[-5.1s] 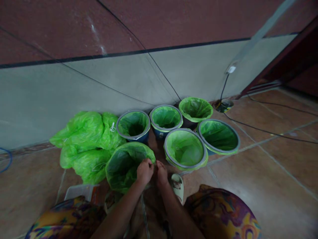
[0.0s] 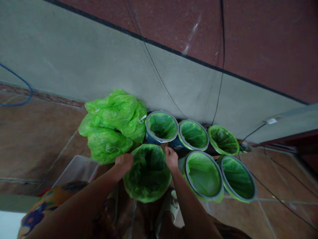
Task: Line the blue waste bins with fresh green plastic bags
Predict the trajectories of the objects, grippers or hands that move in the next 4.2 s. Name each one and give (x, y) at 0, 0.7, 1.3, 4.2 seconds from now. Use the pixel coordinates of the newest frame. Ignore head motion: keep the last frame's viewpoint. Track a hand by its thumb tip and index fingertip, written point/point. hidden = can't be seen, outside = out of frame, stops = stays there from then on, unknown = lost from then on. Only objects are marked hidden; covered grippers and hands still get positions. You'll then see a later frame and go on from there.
gray plastic rim ring: (204, 175) (204, 175) (204, 175) (170, 161)
left hand: (131, 160)/(130, 164) (132, 159)/(132, 160) (135, 156)/(133, 150) (145, 142)/(144, 142)
right hand: (167, 149)/(164, 148) (159, 151)/(157, 150) (176, 156)/(175, 155) (167, 189)/(163, 186)

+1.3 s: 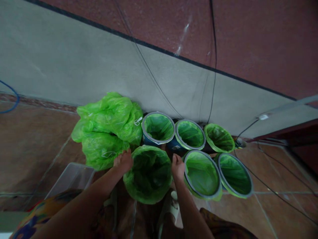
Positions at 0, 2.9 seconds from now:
gray plastic rim ring: (202, 174) (170, 166)
left hand: (132, 160)/(129, 154) (141, 145)/(140, 146)
right hand: (173, 157)/(172, 156) (165, 192)/(162, 189)

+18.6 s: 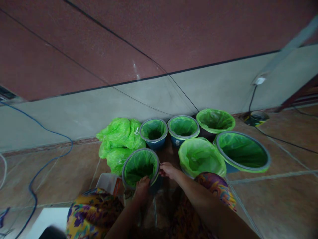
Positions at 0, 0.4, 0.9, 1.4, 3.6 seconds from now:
gray plastic rim ring: (141, 169) (143, 165) (139, 166) (140, 166) (144, 162)
green plastic bin liner: (141, 169) (143, 163) (139, 165) (140, 166) (144, 160)
blue waste bin: (146, 177) (149, 172) (147, 173) (147, 174) (148, 170)
left hand: (147, 187)/(151, 182) (142, 186)/(146, 183) (149, 173)/(151, 167) (149, 175)/(153, 172) (149, 179)/(152, 177)

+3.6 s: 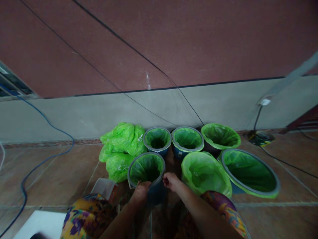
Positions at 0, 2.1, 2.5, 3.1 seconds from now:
gray plastic rim ring: (146, 171) (144, 174) (143, 174) (141, 189)
green plastic bin liner: (146, 169) (144, 172) (143, 173) (141, 187)
blue waste bin: (150, 180) (148, 183) (147, 184) (142, 192)

